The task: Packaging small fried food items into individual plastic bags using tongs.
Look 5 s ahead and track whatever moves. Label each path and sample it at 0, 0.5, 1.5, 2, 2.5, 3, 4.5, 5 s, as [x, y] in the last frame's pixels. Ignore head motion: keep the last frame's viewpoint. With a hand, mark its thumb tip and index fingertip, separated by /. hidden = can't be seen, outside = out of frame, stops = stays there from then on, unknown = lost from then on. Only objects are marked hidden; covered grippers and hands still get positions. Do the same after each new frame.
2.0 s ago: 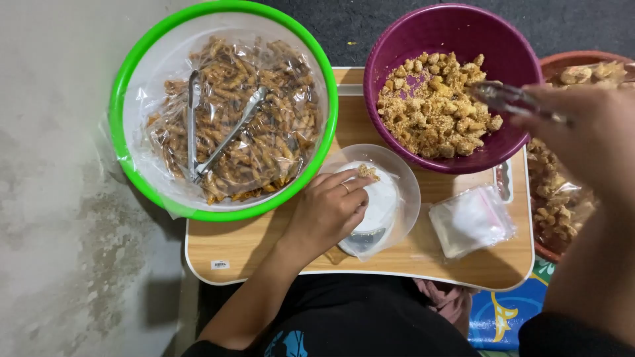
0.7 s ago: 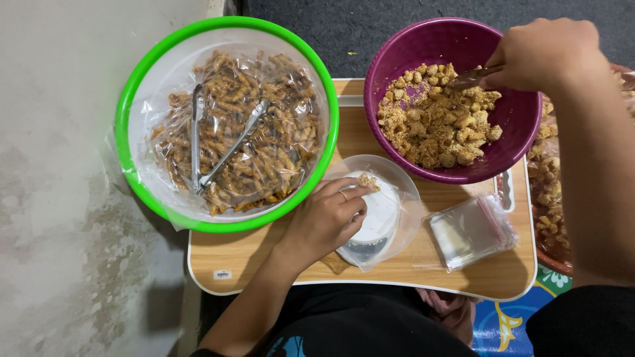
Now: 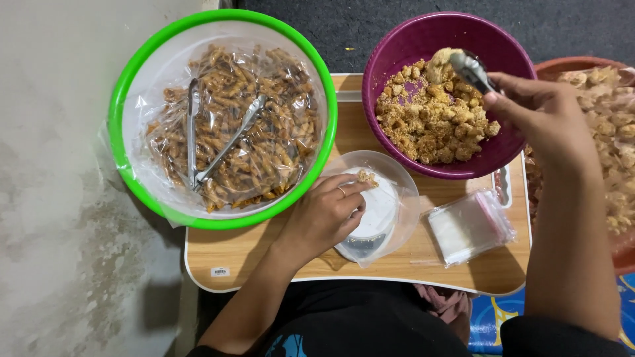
metal tongs with dark grip: [484, 81] [484, 116] [435, 211] [428, 215] [416, 209] [431, 211] stops
crumb-coated fried piece: [442, 63] [434, 100] [397, 205] [396, 203] [387, 193] [388, 199] [385, 197] [382, 196]
left hand: [359, 207]/[357, 208] [359, 206]/[357, 207] [342, 206]/[352, 205] [344, 205]/[348, 209] [349, 208]/[351, 207] [361, 204]/[369, 181] [375, 202]/[371, 199] [377, 204]/[372, 201]
right hand: [489, 105]/[486, 85] [483, 136]/[486, 103] [486, 222]/[439, 194] [475, 224]/[432, 199] [443, 210]/[411, 194] [474, 221]/[434, 194] [447, 219]/[442, 203] [458, 222]/[430, 198]

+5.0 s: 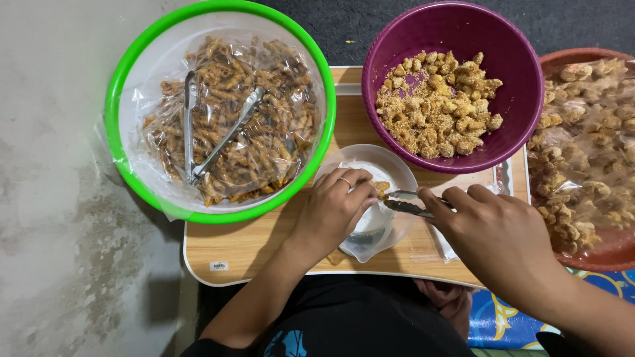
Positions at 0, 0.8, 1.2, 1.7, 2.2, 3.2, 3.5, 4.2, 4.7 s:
metal tongs with dark grip: [425, 205] [430, 201] [428, 201] [433, 205] [427, 202] [415, 196] [411, 194] [403, 191] [398, 193]
crumb-coated fried piece: [380, 189] [382, 189] [382, 189] [383, 190] [383, 195] [368, 195] [368, 193] [362, 195] [360, 190]
left hand: [374, 198]/[370, 194] [375, 196]/[370, 192] [375, 196]/[369, 193] [377, 194]/[370, 191] [376, 195]/[372, 191] [337, 205]/[365, 175] [362, 204]/[367, 179] [349, 206]/[361, 167] [350, 200]/[359, 189]
right hand: [456, 215]/[428, 191] [441, 222]/[440, 180] [426, 223]/[431, 177] [435, 224]/[442, 188] [425, 222]/[429, 185] [422, 210]/[409, 180] [423, 201]/[407, 179] [418, 192]/[396, 176] [402, 204]/[395, 181]

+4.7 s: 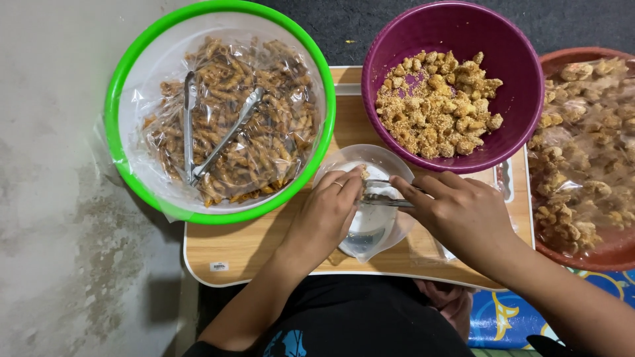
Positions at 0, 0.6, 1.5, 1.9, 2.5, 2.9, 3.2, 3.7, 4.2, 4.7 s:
metal tongs with dark grip: [399, 194] [400, 193] [410, 197] [407, 201] [406, 191] [412, 194] [486, 110] [522, 76] [530, 74] [521, 90]
left hand: [351, 201]/[360, 190] [355, 204]/[358, 201] [362, 206]/[363, 205] [366, 207]/[368, 208] [366, 209]/[367, 208] [367, 209]/[368, 208] [364, 208]/[364, 210] stops
right hand: [403, 205]/[396, 182] [402, 209]/[397, 177] [422, 213]/[416, 183] [412, 211]/[406, 188] [416, 202]/[407, 177] [417, 209]/[411, 181] [492, 122]/[498, 96] [510, 92]/[532, 71] [531, 88]/[534, 73] [517, 98]/[552, 110]

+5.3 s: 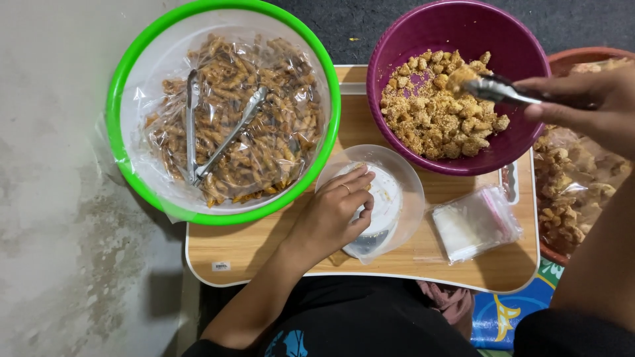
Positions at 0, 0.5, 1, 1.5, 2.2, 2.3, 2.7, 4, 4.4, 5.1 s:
metal tongs with dark grip: [521, 94] [512, 109] [509, 164] [515, 199] [496, 218] [494, 219] [494, 219] [432, 201] [448, 209] [426, 204]
crumb-coated fried piece: [461, 80] [456, 93] [431, 152] [432, 196] [411, 223] [410, 224] [409, 225] [383, 189] [386, 193] [381, 184]
left hand: [365, 208]/[365, 210] [364, 207]/[364, 210] [365, 208]/[366, 208] [381, 224]/[377, 206] [397, 217]/[407, 206] [397, 216]/[401, 209] [383, 198]/[383, 197] [362, 212]/[369, 172] [363, 213]/[369, 172] [362, 216]/[374, 173]
right hand: [533, 117]/[521, 94] [515, 128]/[518, 99] [509, 189]/[493, 144] [523, 224]/[491, 172] [503, 242]/[467, 185] [502, 244]/[464, 186] [500, 244]/[463, 188] [436, 214]/[432, 185] [454, 228]/[451, 196] [435, 221]/[431, 193]

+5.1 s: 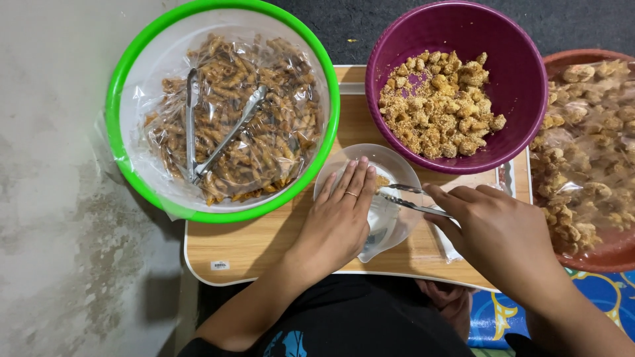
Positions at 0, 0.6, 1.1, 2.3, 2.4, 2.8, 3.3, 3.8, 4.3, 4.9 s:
metal tongs with dark grip: [425, 201] [424, 200] [494, 194] [504, 154] [544, 118] [543, 112] [538, 114] [455, 198] [435, 203] [429, 211]
small crumb-coated fried piece: [497, 122] [497, 122] [497, 122] [497, 122] [497, 122] [497, 122] [501, 119] [403, 195] [388, 197] [389, 197]
right hand: [434, 218]/[430, 190] [426, 215]/[421, 183] [477, 205]/[474, 182] [505, 180]/[494, 148] [549, 133]/[555, 116] [526, 134]/[535, 104] [539, 124]/[544, 103] [470, 216]/[451, 181] [471, 207]/[430, 183] [450, 219]/[428, 196]

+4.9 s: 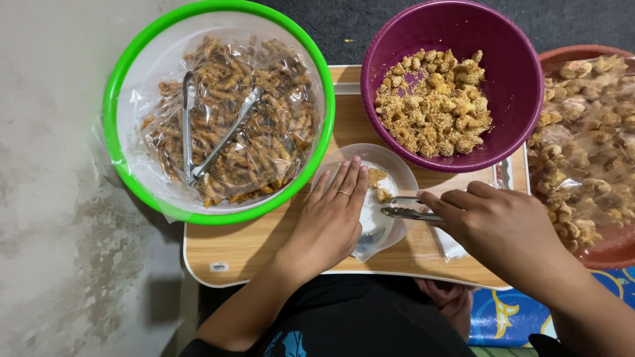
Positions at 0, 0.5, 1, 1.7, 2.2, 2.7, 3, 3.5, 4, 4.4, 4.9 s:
metal tongs with dark grip: [425, 209] [432, 206] [424, 207] [421, 203] [496, 109] [488, 111] [483, 113] [489, 117] stops
small clear plastic bag: [372, 180] [373, 180] [374, 183] [375, 185] [372, 182] [368, 180] [371, 191] [375, 191] [376, 188] [389, 182] [399, 188]
left hand: [354, 215]/[365, 170] [355, 213]/[366, 170] [356, 215]/[367, 170] [358, 215]/[369, 171] [388, 184]/[392, 185] [379, 168]/[377, 173] [368, 169]/[367, 174] [370, 167]/[367, 174] [363, 168]/[363, 175] [372, 168]/[374, 171] [376, 170]/[378, 175]
right hand: [446, 216]/[424, 194] [440, 226]/[440, 191] [440, 224]/[425, 191] [434, 219]/[423, 192] [484, 136]/[515, 103] [467, 135]/[509, 86] [476, 131]/[507, 75] [431, 185]/[386, 177] [402, 186]/[415, 179] [390, 192]/[416, 146] [397, 217]/[407, 177]

